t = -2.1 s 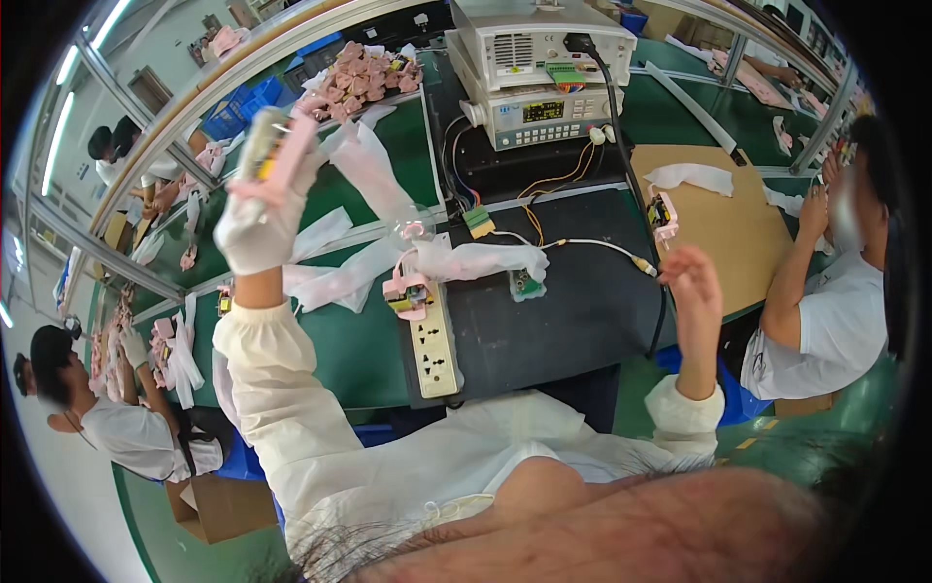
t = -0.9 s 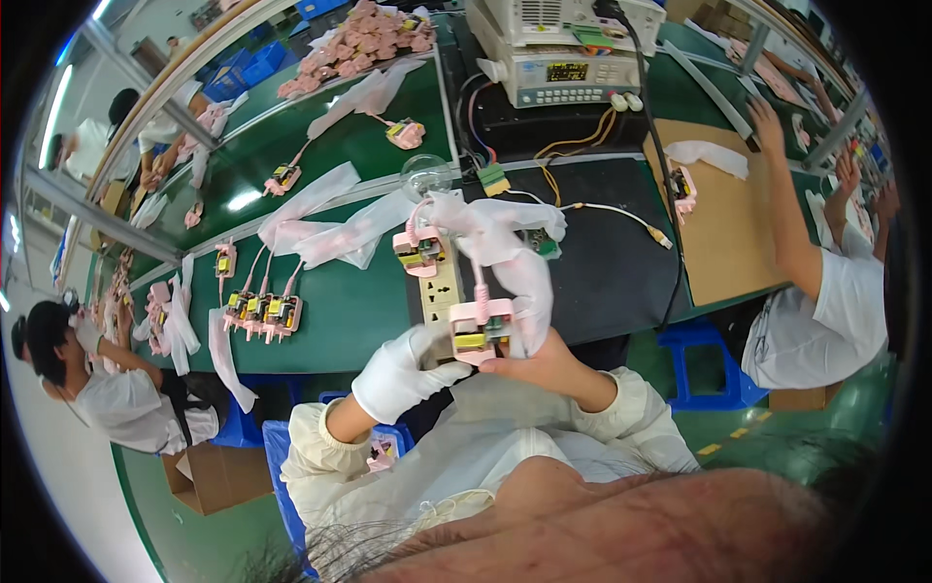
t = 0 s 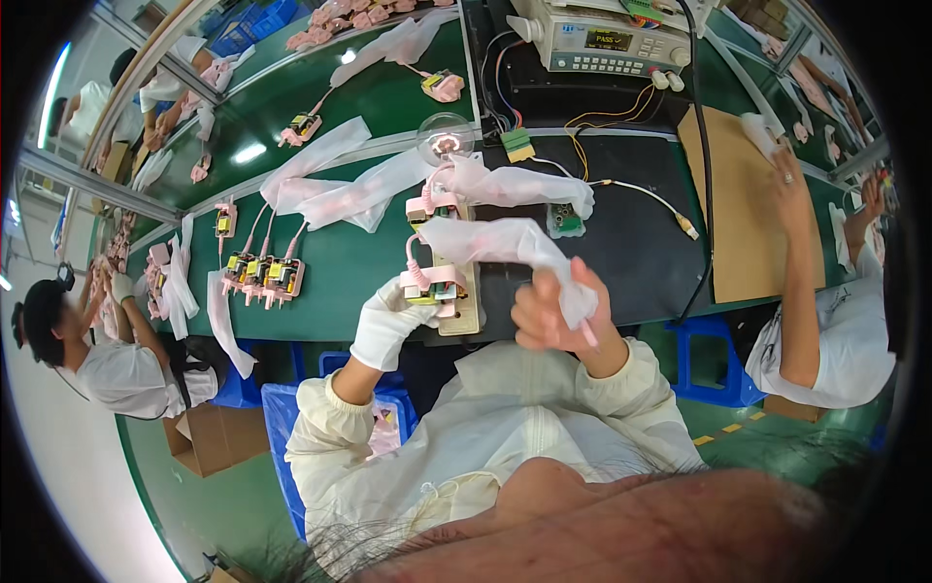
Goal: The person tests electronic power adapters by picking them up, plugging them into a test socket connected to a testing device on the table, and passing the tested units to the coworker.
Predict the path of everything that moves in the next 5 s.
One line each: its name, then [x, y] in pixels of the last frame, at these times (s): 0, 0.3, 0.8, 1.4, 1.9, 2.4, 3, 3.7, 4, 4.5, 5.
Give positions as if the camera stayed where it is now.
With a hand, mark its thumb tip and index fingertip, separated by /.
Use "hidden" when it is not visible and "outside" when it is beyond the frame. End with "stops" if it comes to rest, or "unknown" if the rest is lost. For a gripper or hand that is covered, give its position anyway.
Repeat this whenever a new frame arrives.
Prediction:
pink power adapter with sleeved cable: [431, 213] [431, 213] [431, 213] [431, 213] [433, 215] [434, 213] [365, 189] [548, 202] [761, 202] [825, 165] [709, 177]
pink power adapter with sleeved cable: [299, 131] [299, 131] [299, 131] [299, 131] [299, 131] [299, 131] [299, 131] [299, 131] [299, 131] [377, 102] [368, 105]
left hand: [433, 301]/[427, 277] [433, 303]/[428, 283] [434, 316]/[426, 292] [408, 278]/[411, 242] [434, 244]/[428, 209] [434, 240]/[430, 211] [357, 209]/[359, 190] [481, 226]/[485, 191] [517, 161]/[517, 111] [384, 121]/[358, 94] [368, 115]/[352, 103]
right hand: [578, 267]/[540, 300] [579, 305]/[565, 350] [589, 260]/[590, 250] [585, 211]/[582, 195] [582, 208]/[586, 198] [585, 204]/[588, 189] [580, 210]/[572, 191] [501, 298]/[551, 186] [752, 274]/[761, 213] [822, 185]/[820, 175] [694, 126]/[723, 108]

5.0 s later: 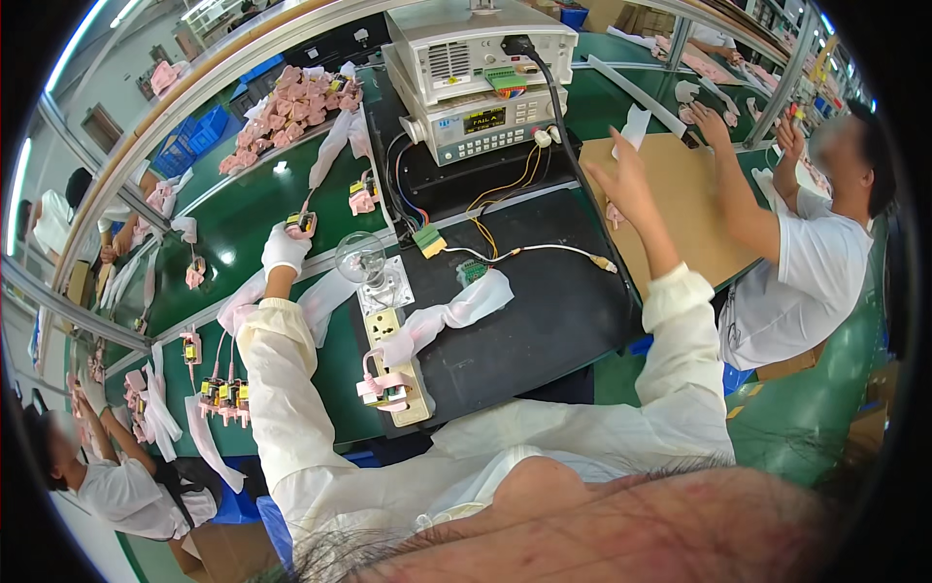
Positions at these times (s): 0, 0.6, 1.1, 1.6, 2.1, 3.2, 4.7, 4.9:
pink power adapter with sleeved cable: [299, 226] [248, 238] [184, 276] [445, 329] [357, 281] [365, 324] stops
left hand: [300, 235]/[285, 224] [258, 249]/[234, 236] [193, 345]/[147, 270] [436, 380]/[412, 330] [349, 314]/[356, 290] [364, 351]/[356, 328] [406, 401]/[388, 384] [403, 399]/[387, 382]
right hand: [589, 166]/[614, 137] [582, 127]/[608, 98] [461, 420]/[408, 331] [468, 365]/[454, 347] [412, 291]/[404, 280] [510, 268]/[500, 262] [503, 269]/[504, 261] [498, 276]/[498, 266]

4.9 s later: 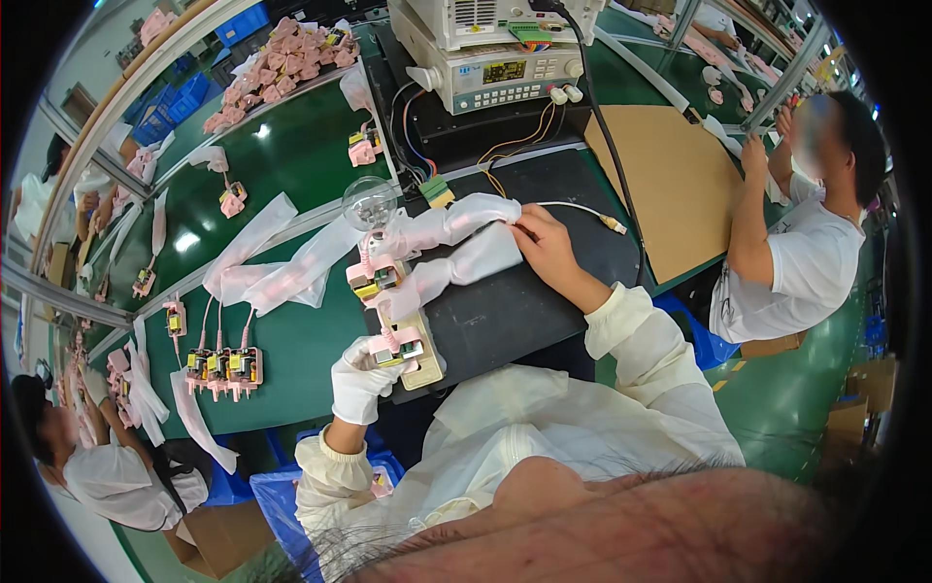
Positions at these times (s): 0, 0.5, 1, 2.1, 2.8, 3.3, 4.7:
pink power adapter with sleeved cable: [396, 347] [396, 349] [411, 360] [829, 212] [631, 177] [646, 188] hidden
pink power adapter with sleeved cable: [363, 146] [363, 146] [363, 146] [363, 146] [299, 135] [168, 416] [387, 332]
left hand: [410, 362]/[392, 344] [402, 360]/[390, 344] [400, 371]/[394, 343] [348, 165]/[326, 142] [286, 146]/[296, 129] [168, 346]/[180, 221] [388, 361]/[391, 339]
right hand: [510, 231]/[509, 221] [503, 238]/[503, 222] [534, 241]/[537, 221] [828, 254]/[819, 220] [641, 186]/[641, 179] [524, 342]/[521, 275] [506, 279]/[490, 273]

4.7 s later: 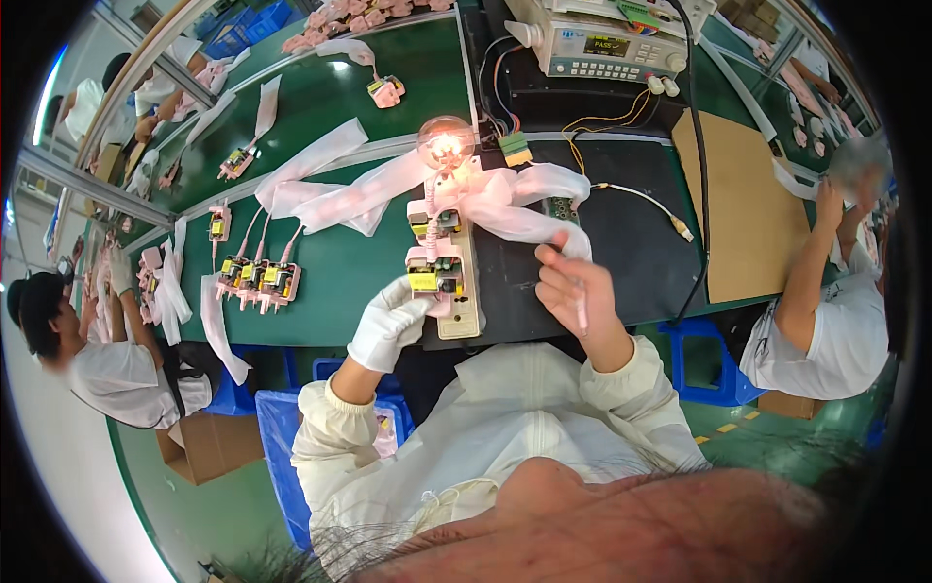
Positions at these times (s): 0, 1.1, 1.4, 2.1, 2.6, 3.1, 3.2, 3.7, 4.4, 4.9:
pink power adapter with sleeved cable: [433, 222] [433, 222] [433, 222] [430, 216] [429, 218] [415, 209] [397, 202] [412, 183] [873, 250] [728, 185]
pink power adapter with sleeved cable: [434, 274] [436, 295] stops
pink power adapter with sleeved cable: [384, 92] [384, 92] [384, 92] [384, 92] [384, 92] [384, 92] [384, 92] [384, 92] [384, 92] [481, 50]
left hand: [427, 305]/[434, 283] [434, 318]/[424, 283] [409, 265]/[406, 225] [427, 248]/[425, 221] [426, 248]/[423, 223] [408, 225]/[406, 211] [393, 217]/[391, 202] [401, 210]/[400, 190] [408, 106]/[388, 84] [444, 87]/[424, 69]
right hand: [564, 250]/[550, 239] [595, 212]/[592, 194] [583, 216]/[574, 199] [584, 220]/[579, 201] [586, 219]/[580, 201] [577, 211]/[571, 192] [577, 211]/[568, 193] [520, 284]/[519, 223] [875, 295]/[866, 253] [735, 197]/[728, 205]

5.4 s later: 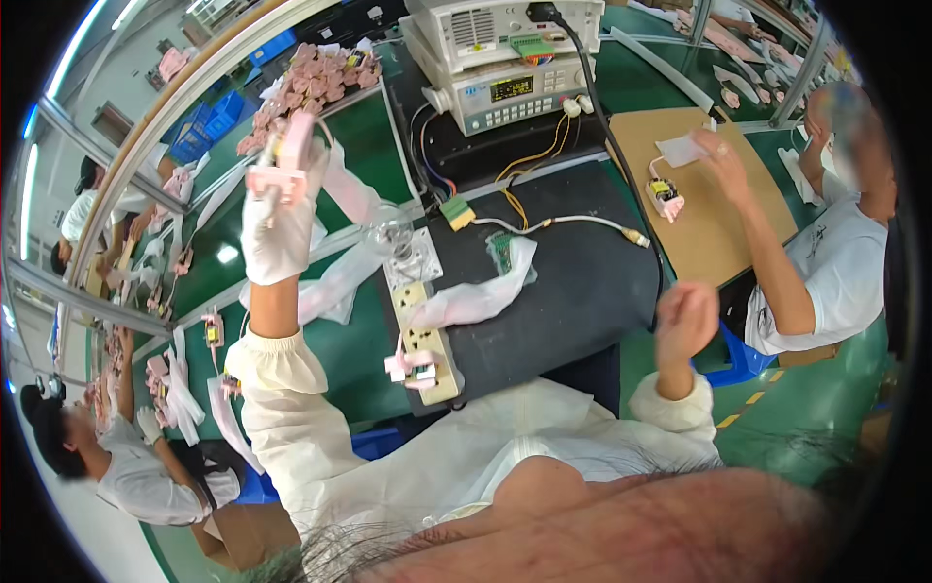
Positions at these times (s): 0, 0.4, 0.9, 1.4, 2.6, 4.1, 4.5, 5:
pink power adapter with sleeved cable: [411, 367] [411, 367] [411, 367] [411, 367] [411, 367] [349, 398] [496, 352] [814, 263]
pink power adapter with sleeved cable: [285, 163] [119, 300] [480, 338] [471, 316] [399, 297] stops
left hand: [277, 191]/[287, 131] [115, 336]/[179, 70] [480, 365]/[487, 294] [450, 359]/[451, 317] [397, 334]/[387, 309] [361, 417]/[350, 372] [485, 379]/[482, 341] [351, 196]/[325, 166]
right hand: [680, 289]/[673, 274] [464, 323]/[491, 221] [558, 319]/[516, 319] [489, 338]/[481, 303] [540, 250]/[535, 241] [529, 276]/[529, 259] [495, 404]/[514, 326] [807, 291]/[821, 254]

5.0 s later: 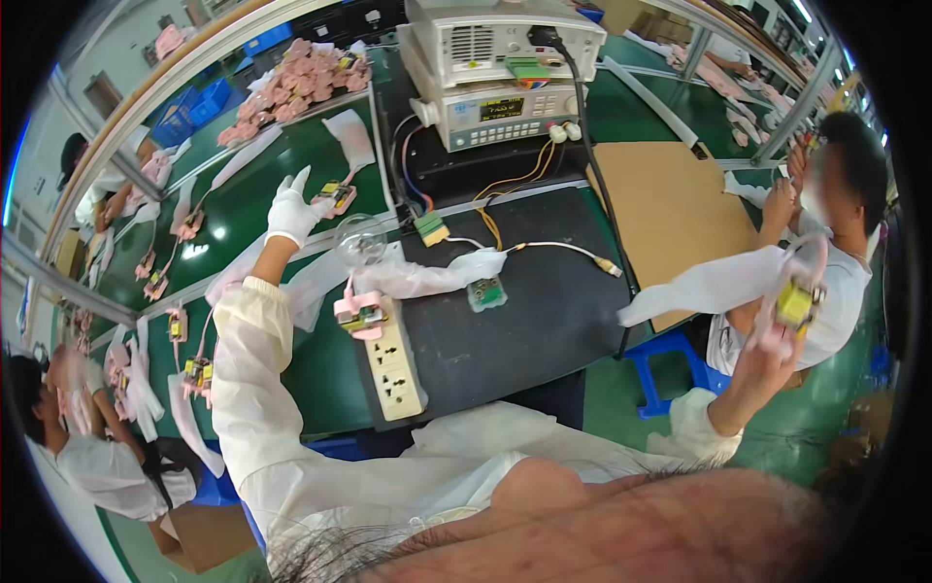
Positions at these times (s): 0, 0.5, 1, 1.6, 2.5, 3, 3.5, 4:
pink power adapter with sleeved cable: [791, 306] [657, 189] [644, 222] hidden hidden hidden hidden hidden
pink power adapter with sleeved cable: [333, 198] [319, 174] [154, 327] [387, 415] [372, 367] [378, 379] stops
left hand: [330, 198]/[308, 165] [330, 173]/[324, 166] [151, 304]/[172, 226] [419, 409]/[405, 357] [383, 382]/[377, 365] [389, 401]/[378, 378] [368, 337]/[365, 293] [355, 318]/[351, 296]
right hand: [781, 333]/[798, 296] [657, 207]/[662, 188] [591, 301]/[595, 271] [435, 402]/[411, 361] [493, 315]/[457, 313] [506, 324]/[503, 313] [512, 271]/[505, 260] [508, 272]/[502, 259]

